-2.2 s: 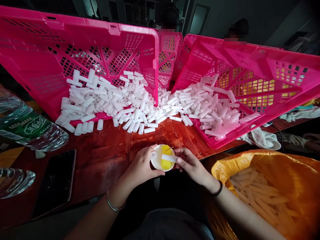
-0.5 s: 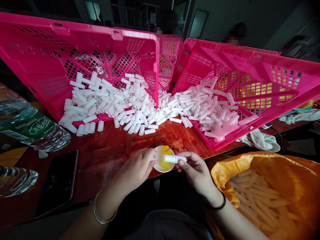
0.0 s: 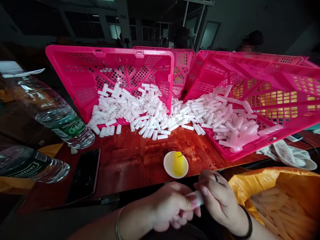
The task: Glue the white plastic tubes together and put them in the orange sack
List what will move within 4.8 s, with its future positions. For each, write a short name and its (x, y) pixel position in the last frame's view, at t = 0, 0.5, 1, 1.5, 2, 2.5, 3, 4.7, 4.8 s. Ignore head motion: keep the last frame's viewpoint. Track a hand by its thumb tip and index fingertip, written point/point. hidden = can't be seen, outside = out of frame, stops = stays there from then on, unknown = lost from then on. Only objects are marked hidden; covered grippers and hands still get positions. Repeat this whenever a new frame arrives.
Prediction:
narrow white plastic tube: hidden hidden (195, 147) (180, 156) (180, 161) (179, 167) (179, 168) hidden hidden
wide white plastic tube: (119, 129) (125, 139) (133, 152) (145, 161) (163, 159) (164, 162) (164, 162) hidden hidden
left hand: (201, 200)/(195, 215) (125, 125)/(123, 122) (136, 151)/(136, 144) (144, 163)/(147, 159) (170, 177)/(167, 152) (170, 179)/(167, 155) (171, 177)/(167, 155) (167, 182)/(160, 149) (171, 180)/(164, 148)

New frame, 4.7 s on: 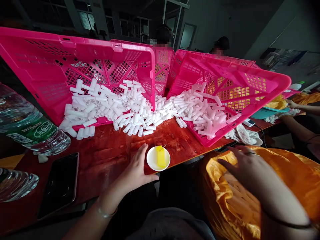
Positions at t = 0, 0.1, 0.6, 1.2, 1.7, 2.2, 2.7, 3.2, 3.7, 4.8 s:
thin wooden toothpick: (163, 147) (163, 147) (162, 148) (161, 148) (166, 155) (166, 161) (166, 150) (164, 152) (165, 161) (157, 149)
right hand: (209, 153)/(210, 144) (187, 150)/(186, 139) (160, 152)/(157, 155) (163, 147)/(162, 149) (175, 157)/(168, 156) (170, 163)/(165, 163) (172, 150)/(167, 152) (171, 156)/(164, 155) (172, 159)/(167, 163) (165, 125)/(162, 124)

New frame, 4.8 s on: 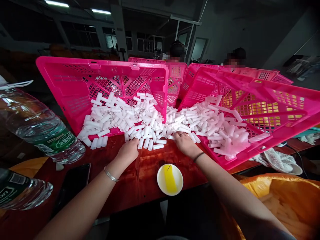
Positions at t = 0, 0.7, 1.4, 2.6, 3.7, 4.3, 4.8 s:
narrow white plastic tube: hidden (191, 147) (192, 158) (175, 172) (179, 174) (189, 178) (198, 196)
wide white plastic tube: hidden hidden (138, 172) (160, 178) (160, 178) (171, 178) (186, 198)
right hand: (178, 140)/(174, 138) (191, 150)/(189, 149) (194, 161)/(189, 154) (180, 175)/(175, 168) (183, 179)/(178, 171) (191, 182)/(188, 174) (195, 184)/(199, 202)

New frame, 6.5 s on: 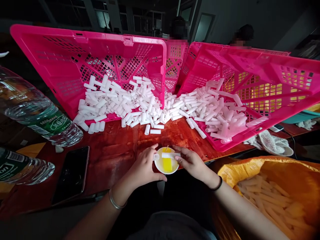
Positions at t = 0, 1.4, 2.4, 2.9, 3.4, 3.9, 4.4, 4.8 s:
narrow white plastic tube: (171, 155) (171, 157) (188, 170) hidden hidden hidden hidden hidden
wide white plastic tube: (156, 157) (157, 157) (178, 172) hidden hidden hidden hidden hidden
narrow white plastic tube: hidden hidden hidden hidden (197, 132) (172, 155) (174, 158) (173, 159)
wide white plastic tube: hidden hidden hidden hidden (142, 137) (158, 155) (160, 157) (160, 158)
left hand: (165, 181)/(160, 151) (165, 176)/(162, 152) (184, 178)/(182, 183) (138, 128)/(139, 127) (139, 140)/(141, 138) (165, 178)/(162, 150) (167, 176)/(165, 150) (167, 175)/(164, 151)
right hand: (175, 158)/(170, 150) (179, 162)/(173, 159) (186, 159)/(186, 173) unknown

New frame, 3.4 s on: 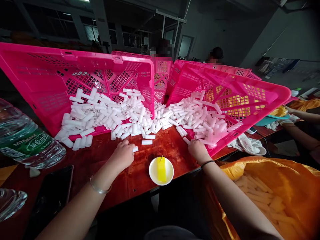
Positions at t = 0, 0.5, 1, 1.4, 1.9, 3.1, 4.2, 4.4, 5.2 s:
narrow white plastic tube: (187, 141) (165, 166) (167, 169) (166, 170) (168, 170) (175, 179) hidden hidden hidden
wide white plastic tube: (134, 149) (151, 168) (154, 169) (153, 170) (152, 170) (166, 184) hidden hidden hidden
narrow white plastic tube: hidden hidden hidden hidden hidden hidden (185, 155) (172, 168) (165, 173)
wide white plastic tube: hidden hidden hidden hidden hidden hidden (122, 167) (131, 162) (151, 170)
left hand: (131, 153)/(134, 151) (160, 192)/(155, 162) (161, 190)/(158, 162) (161, 188)/(157, 163) (161, 187)/(156, 162) (172, 187)/(171, 193) (120, 167)/(127, 162) (135, 166)/(136, 161) (160, 187)/(156, 163)
right hand: (190, 144)/(189, 143) (172, 170)/(165, 163) (173, 171)/(168, 169) (173, 175)/(166, 170) (173, 175)/(169, 169) (170, 172)/(172, 184) (179, 155)/(179, 156) (174, 174)/(171, 168) (172, 177)/(166, 172)

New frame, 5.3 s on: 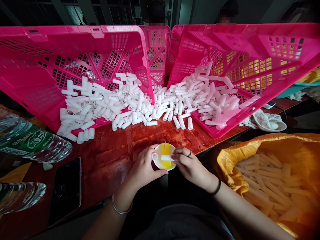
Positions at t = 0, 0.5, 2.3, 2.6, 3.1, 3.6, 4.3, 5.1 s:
narrow white plastic tube: hidden hidden (193, 122) (177, 155) (171, 159) (173, 158) (173, 159) (171, 163)
wide white plastic tube: hidden hidden (155, 128) (137, 149) (153, 158) (155, 156) stops
left hand: (165, 172)/(158, 149) (165, 171)/(158, 148) (156, 129)/(159, 125) (135, 149)/(140, 144) (164, 173)/(157, 152) (166, 174)/(160, 148) (167, 171)/(160, 149) (165, 170)/(159, 150)
right hand: (176, 162)/(170, 158) (178, 163)/(173, 156) (192, 122)/(192, 126) (184, 155)/(177, 148) (178, 163)/(172, 152) (179, 162)/(174, 156) (180, 164)/(173, 162) (182, 167)/(175, 167)

